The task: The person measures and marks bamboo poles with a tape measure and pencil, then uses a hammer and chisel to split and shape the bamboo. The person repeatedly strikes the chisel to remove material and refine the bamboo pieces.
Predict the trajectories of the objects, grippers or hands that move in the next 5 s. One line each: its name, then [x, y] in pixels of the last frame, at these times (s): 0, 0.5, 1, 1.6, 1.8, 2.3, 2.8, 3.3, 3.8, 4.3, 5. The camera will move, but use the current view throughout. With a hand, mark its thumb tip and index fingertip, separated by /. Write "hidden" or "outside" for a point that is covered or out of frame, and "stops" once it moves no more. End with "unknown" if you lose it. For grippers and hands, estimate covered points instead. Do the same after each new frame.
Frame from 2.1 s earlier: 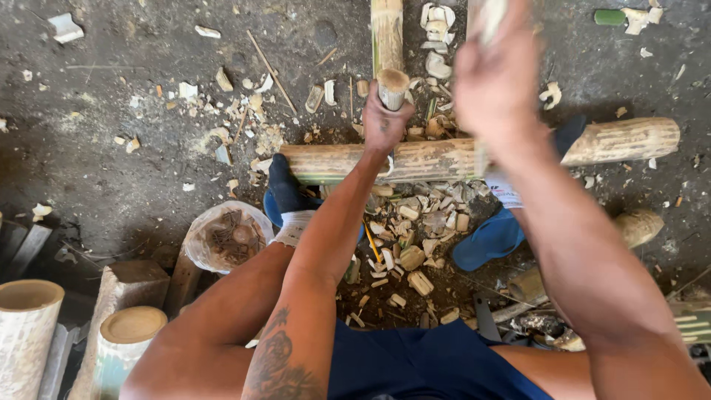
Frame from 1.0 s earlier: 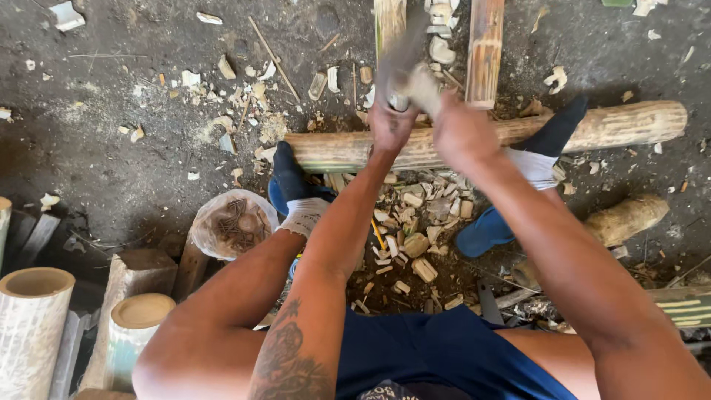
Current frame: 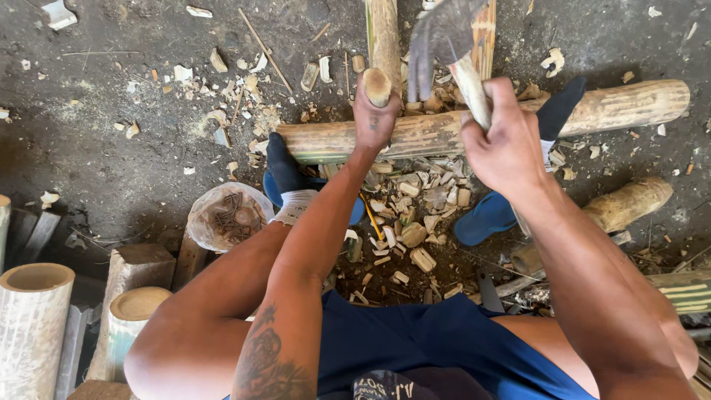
claw hammer with wooden handle: [464, 73] [493, 22] [438, 42] [434, 124] [447, 123] [453, 102] [521, 80] [516, 83] [450, 134] [461, 123] [434, 131]
chisel with wooden handle: [378, 90] [391, 100] [390, 104] [364, 113] [369, 103] [387, 110] [392, 119] [396, 123] [365, 86] [403, 98] [405, 125]
left hand: [397, 90]/[382, 75] [408, 103]/[393, 83] [411, 110]/[394, 89] [384, 107]/[358, 95] [397, 101]/[381, 86] [410, 114]/[402, 98] [411, 123]/[405, 103] [414, 133]/[406, 107] [391, 88]/[362, 74] [420, 111]/[405, 70] [417, 132]/[422, 106]
right hand: [475, 122]/[479, 104] [491, 73]/[502, 30] [464, 108]/[470, 85] [444, 160]/[453, 142] [456, 160]/[463, 148] [458, 143]/[466, 123] [478, 122]/[479, 97] [477, 136]/[500, 107] [459, 171]/[465, 157] [468, 162]/[469, 151] [455, 164]/[461, 150]

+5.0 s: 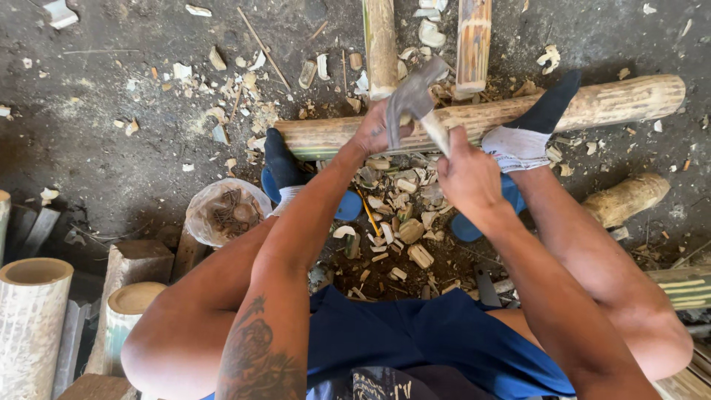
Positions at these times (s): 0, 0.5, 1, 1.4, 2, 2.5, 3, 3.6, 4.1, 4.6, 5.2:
claw hammer with wooden handle: [430, 122] [434, 102] [434, 105] [406, 150] [453, 113] [427, 118] [347, 113] [354, 108] [407, 135] [438, 116] [442, 84]
chisel with wooden handle: [402, 118] [406, 108] [392, 124] [389, 103] [383, 73] [337, 113] [338, 132] [363, 132] [367, 103] [364, 74] [368, 94]
left hand: [414, 126]/[419, 100] [414, 131]/[417, 101] [409, 141]/[410, 119] [410, 133]/[401, 112] [407, 90]/[398, 70] [359, 109]/[346, 103] [367, 125]/[353, 116] [386, 132]/[371, 118] [389, 107]/[377, 93] [384, 85]/[372, 58] [390, 94]/[382, 80]
right hand: [451, 155]/[457, 141] [456, 144]/[462, 129] [462, 155]/[472, 136] [423, 173]/[432, 161] [454, 151]/[459, 135] [437, 151]/[439, 136] [391, 133]/[387, 115] [404, 144]/[402, 123] [424, 166]/[428, 150] [445, 152]/[445, 143] [453, 129]/[449, 120]

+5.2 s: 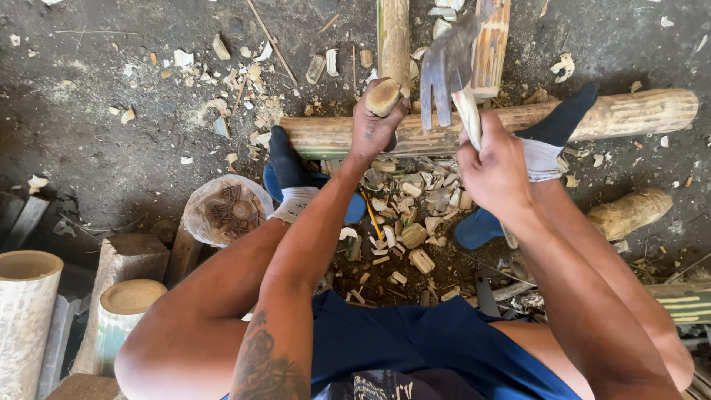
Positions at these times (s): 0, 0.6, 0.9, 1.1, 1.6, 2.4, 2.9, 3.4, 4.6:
claw hammer with wooden handle: [463, 98] [407, 72] [411, 121] [422, 92] [423, 137] [424, 94] [438, 99] [432, 109] [411, 181]
chisel with wooden handle: [382, 101] [383, 108] [385, 126] [385, 139] [358, 97] [367, 107] [374, 122] [373, 146] [380, 159]
left hand: [405, 102]/[398, 87] [405, 117]/[399, 105] [406, 128]/[390, 104] [407, 137]/[403, 131] [370, 95]/[361, 91] [396, 109]/[380, 92] [402, 130]/[388, 111] [400, 145]/[390, 134] [398, 154]/[388, 139]
right hand: [472, 144]/[468, 134] [455, 122]/[456, 107] [441, 145]/[443, 119] [456, 141]/[461, 123] [443, 175]/[450, 154] [445, 138]/[447, 120] [437, 135]/[440, 116] [446, 154]/[454, 136] [431, 200]/[436, 183]

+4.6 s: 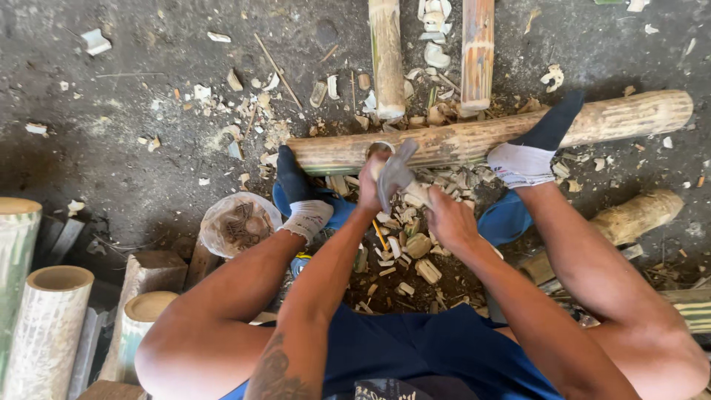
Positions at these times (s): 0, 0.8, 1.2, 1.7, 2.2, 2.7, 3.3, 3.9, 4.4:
claw hammer with wooden handle: [410, 187] [419, 110] [414, 95] [418, 105] [426, 110] [424, 158] [422, 174] [449, 201] [431, 213]
chisel with wooden handle: [379, 167] [363, 110] [364, 118] [366, 126] [373, 141] [372, 132] [381, 158] [392, 182] [394, 186]
left hand: [396, 162]/[385, 148] [395, 112]/[375, 100] [392, 123]/[371, 102] [395, 135]/[382, 124] [391, 141]/[384, 135] [373, 120]/[368, 119] [383, 145]/[366, 131] [399, 199]/[422, 194] [403, 206]/[410, 178]
right hand: [431, 204]/[434, 187] [427, 138]/[430, 120] [421, 130]/[428, 105] [418, 139]/[423, 116] [432, 154]/[436, 136] [435, 174]/[439, 160] [439, 194]/[440, 178] [444, 210]/[454, 201] [425, 218]/[432, 210]

